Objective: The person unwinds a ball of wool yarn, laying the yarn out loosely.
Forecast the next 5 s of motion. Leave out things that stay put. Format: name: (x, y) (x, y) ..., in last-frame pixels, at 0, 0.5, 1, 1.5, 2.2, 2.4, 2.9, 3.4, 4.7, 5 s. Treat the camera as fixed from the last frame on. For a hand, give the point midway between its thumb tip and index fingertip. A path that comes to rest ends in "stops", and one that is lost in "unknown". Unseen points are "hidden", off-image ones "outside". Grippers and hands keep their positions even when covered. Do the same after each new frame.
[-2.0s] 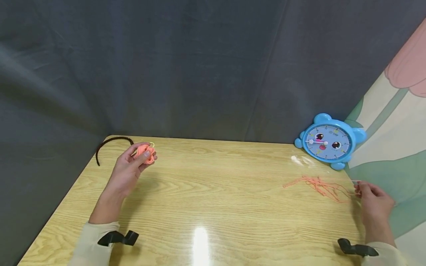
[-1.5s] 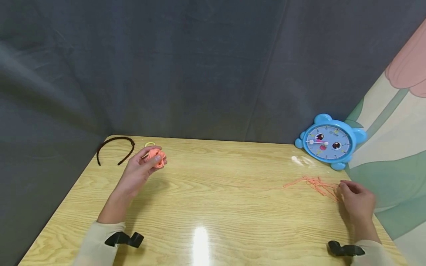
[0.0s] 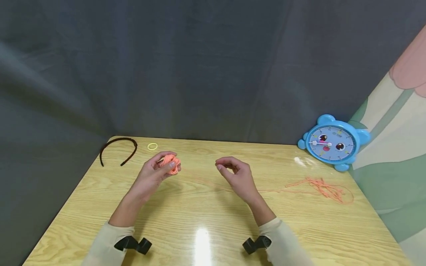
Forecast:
right hand: (222, 165) (199, 172) (199, 173) (216, 169) (231, 174) (238, 174) (254, 167) (269, 164) (313, 155) (324, 153)

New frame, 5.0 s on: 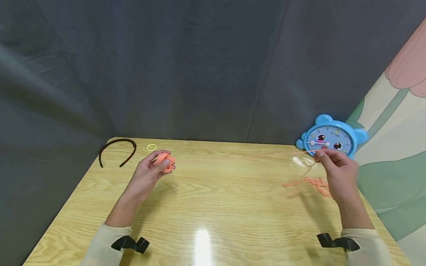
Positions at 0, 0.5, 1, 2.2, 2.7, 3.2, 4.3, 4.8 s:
coral ball of wool yarn: (165, 163) (164, 162) (164, 163) (156, 160) (162, 163) (167, 164) stops
left hand: (175, 157) (174, 157) (175, 157) (167, 154) (173, 158) (177, 160) stops
right hand: (322, 152) (341, 151) (362, 147) (360, 176) (341, 182) (320, 168) (211, 170) (190, 179)

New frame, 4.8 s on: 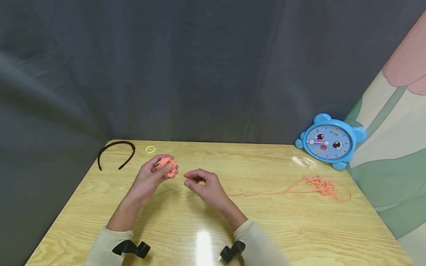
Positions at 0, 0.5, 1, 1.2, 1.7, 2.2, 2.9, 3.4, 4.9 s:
right hand: (189, 180) (199, 175) (212, 171) (215, 172) (230, 170) (248, 163) (272, 157) (288, 151) (334, 147)

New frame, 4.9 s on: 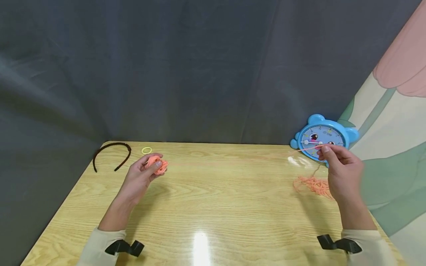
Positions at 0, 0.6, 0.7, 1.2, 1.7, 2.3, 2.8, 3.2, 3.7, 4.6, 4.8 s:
right hand: (327, 147) (357, 137) (360, 137) (373, 141) (355, 162) (326, 169) (259, 162) (223, 164) (198, 169) (208, 170) (219, 167)

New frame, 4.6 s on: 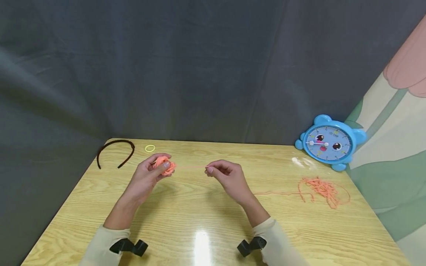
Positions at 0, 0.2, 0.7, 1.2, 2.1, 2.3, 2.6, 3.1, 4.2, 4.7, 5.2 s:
coral ball of wool yarn: (164, 166) (162, 165) (161, 164) (162, 164) (158, 162) (158, 162) (157, 162) (154, 160) (140, 156) stops
left hand: (175, 160) (174, 159) (173, 159) (174, 161) (173, 161) (172, 160) (172, 160) (169, 159) (156, 153) stops
right hand: (211, 170) (223, 166) (250, 162) (264, 158) (301, 154) (309, 154) (323, 152) (339, 151) (367, 165) (357, 178) (345, 185)

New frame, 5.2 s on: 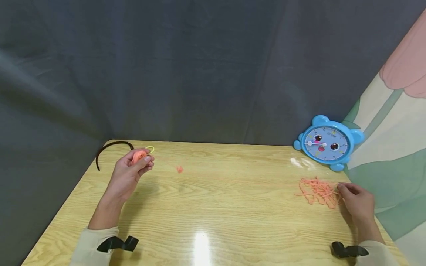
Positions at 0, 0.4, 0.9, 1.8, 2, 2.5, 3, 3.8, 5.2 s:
coral ball of wool yarn: (140, 157) (142, 159) (141, 158) (141, 158) (140, 158) (139, 157) (136, 156) (131, 155) (128, 154)
left hand: (155, 155) (157, 156) (157, 156) (156, 155) (156, 155) (155, 155) (152, 154) (148, 152) (145, 151)
right hand: (342, 185) (339, 182) (279, 162) (192, 178) (189, 181) (200, 178) (221, 172) (261, 161) (341, 146)

